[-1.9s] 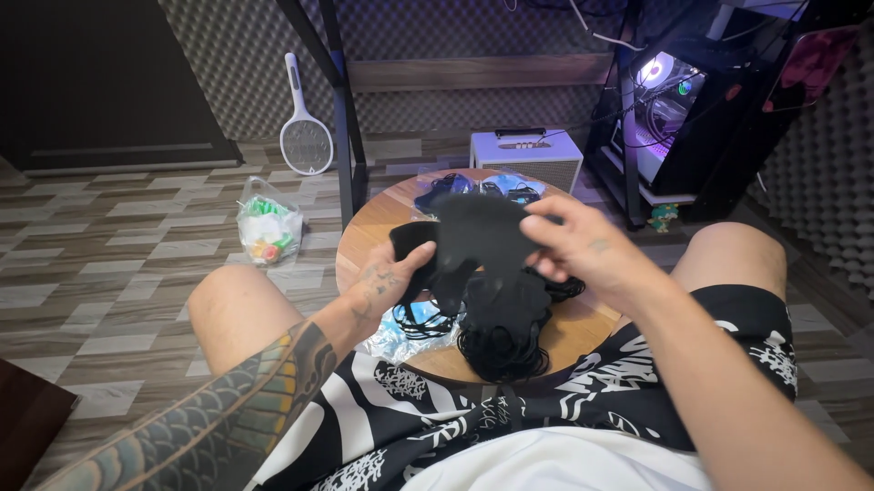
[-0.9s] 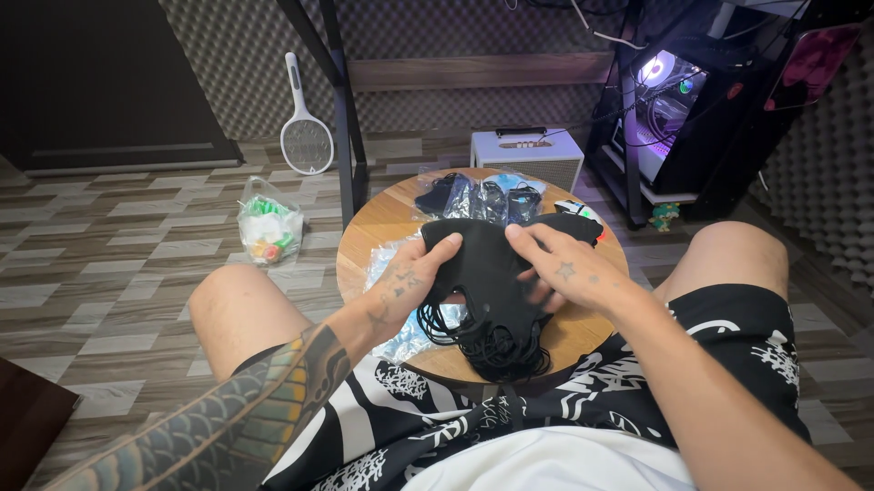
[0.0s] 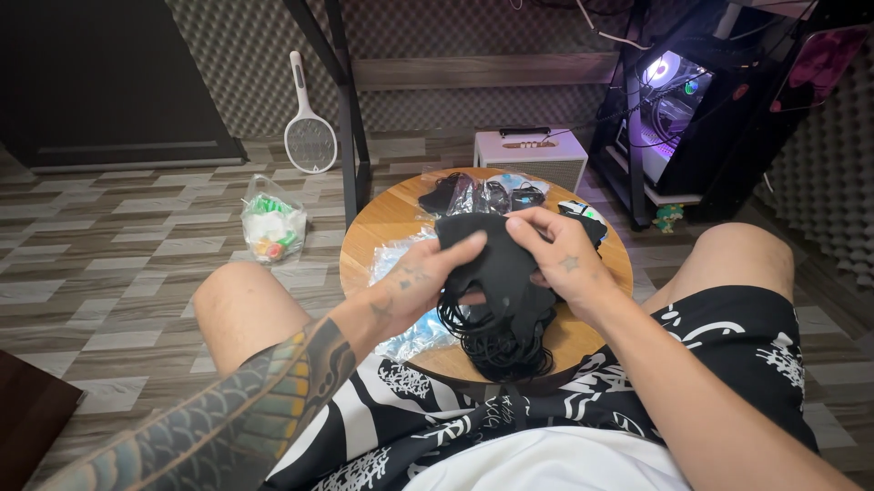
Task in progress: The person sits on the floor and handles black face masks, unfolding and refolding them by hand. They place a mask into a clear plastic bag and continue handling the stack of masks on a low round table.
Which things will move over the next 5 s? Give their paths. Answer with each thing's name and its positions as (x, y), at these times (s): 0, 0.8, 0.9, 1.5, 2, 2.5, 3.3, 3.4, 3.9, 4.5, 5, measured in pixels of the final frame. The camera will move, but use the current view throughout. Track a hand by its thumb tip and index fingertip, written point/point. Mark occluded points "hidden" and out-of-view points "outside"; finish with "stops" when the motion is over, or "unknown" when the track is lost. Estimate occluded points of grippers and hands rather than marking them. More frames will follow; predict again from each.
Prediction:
stack of black face masks: (486, 254) (454, 253) (453, 252) (425, 253) (441, 260) (476, 249) (497, 232) (494, 232) (493, 229) (441, 244) (437, 247)
black face mask: hidden (503, 304) (504, 303) (524, 280) (481, 252) hidden hidden hidden hidden hidden hidden
left hand: (485, 239)/(486, 252) (451, 238)/(454, 251) (451, 239)/(454, 250) (417, 237)/(415, 246) (466, 234)/(469, 254) (443, 194)/(477, 233) (451, 178)/(469, 174) (449, 174)/(469, 174) (489, 205)/(494, 218) (435, 239)/(436, 249) (431, 241)/(434, 251)
right hand: (509, 223)/(501, 224) (528, 310)/(545, 286) (532, 304)/(547, 287) (563, 258)/(565, 257) (513, 237)/(517, 235) (510, 228)/(512, 227) (524, 204)/(511, 206) (521, 204)/(506, 207) (517, 193)/(504, 189) (530, 301)/(542, 284) (534, 310)/(547, 295)

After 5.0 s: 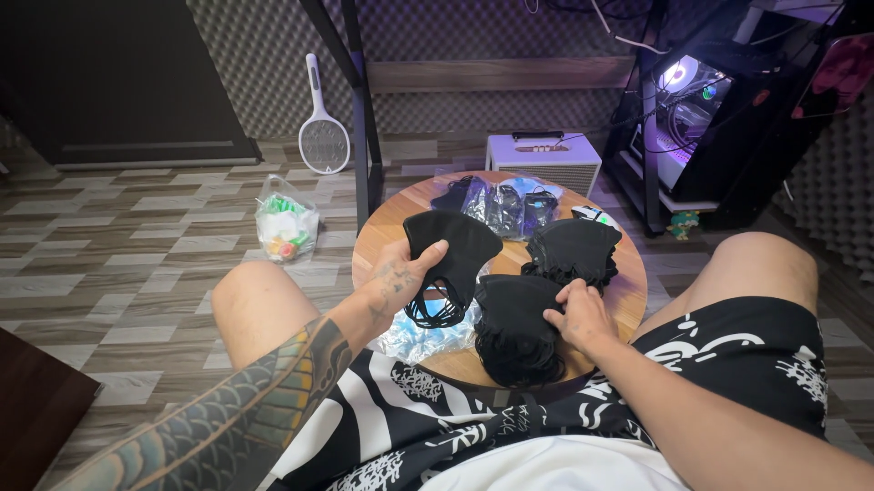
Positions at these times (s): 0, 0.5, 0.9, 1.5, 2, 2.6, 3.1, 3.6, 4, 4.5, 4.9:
stack of black face masks: (453, 250) (462, 263) (440, 258) (471, 261) (495, 254) (506, 260) (500, 262) (483, 264) (482, 265) (457, 263) (448, 258)
black face mask: (518, 307) (523, 303) (547, 253) (496, 252) hidden hidden hidden hidden hidden hidden hidden
black face mask: hidden hidden hidden hidden hidden hidden hidden (522, 314) (522, 314) (527, 279) (524, 218)
left hand: (448, 244)/(450, 254) (459, 253)/(456, 267) (432, 249)/(429, 263) (494, 247)/(489, 265) (486, 230)/(490, 252) (481, 207)/(495, 201) (500, 251)/(499, 258) (487, 253)/(485, 254) (483, 257)/(479, 257) (451, 249)/(446, 257) (442, 244)/(437, 254)
right hand: (548, 316)/(562, 301) (557, 305)/(564, 298) (590, 249)/(589, 247) (535, 243)/(536, 235) (536, 227)/(531, 250) (533, 238)/(518, 249) (531, 216)/(514, 231) (539, 315)/(558, 290) (547, 307)/(560, 296) (561, 267)/(563, 265) (566, 217)/(567, 212)

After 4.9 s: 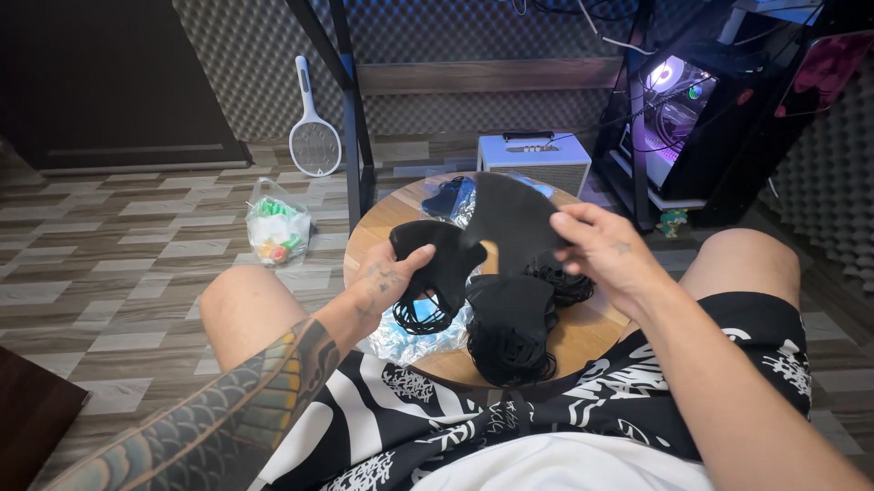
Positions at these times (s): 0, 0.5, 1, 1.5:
stack of black face masks: (437, 259) (454, 266) (479, 259) (500, 245)
black face mask: (512, 218) (477, 253) hidden hidden
left hand: (431, 246)/(426, 256) (476, 246)/(470, 257) (480, 237)/(474, 250) (499, 237)/(488, 237)
right hand: (553, 217)/(555, 212) (511, 239)/(514, 234) (512, 245)/(515, 236) (538, 212)/(531, 217)

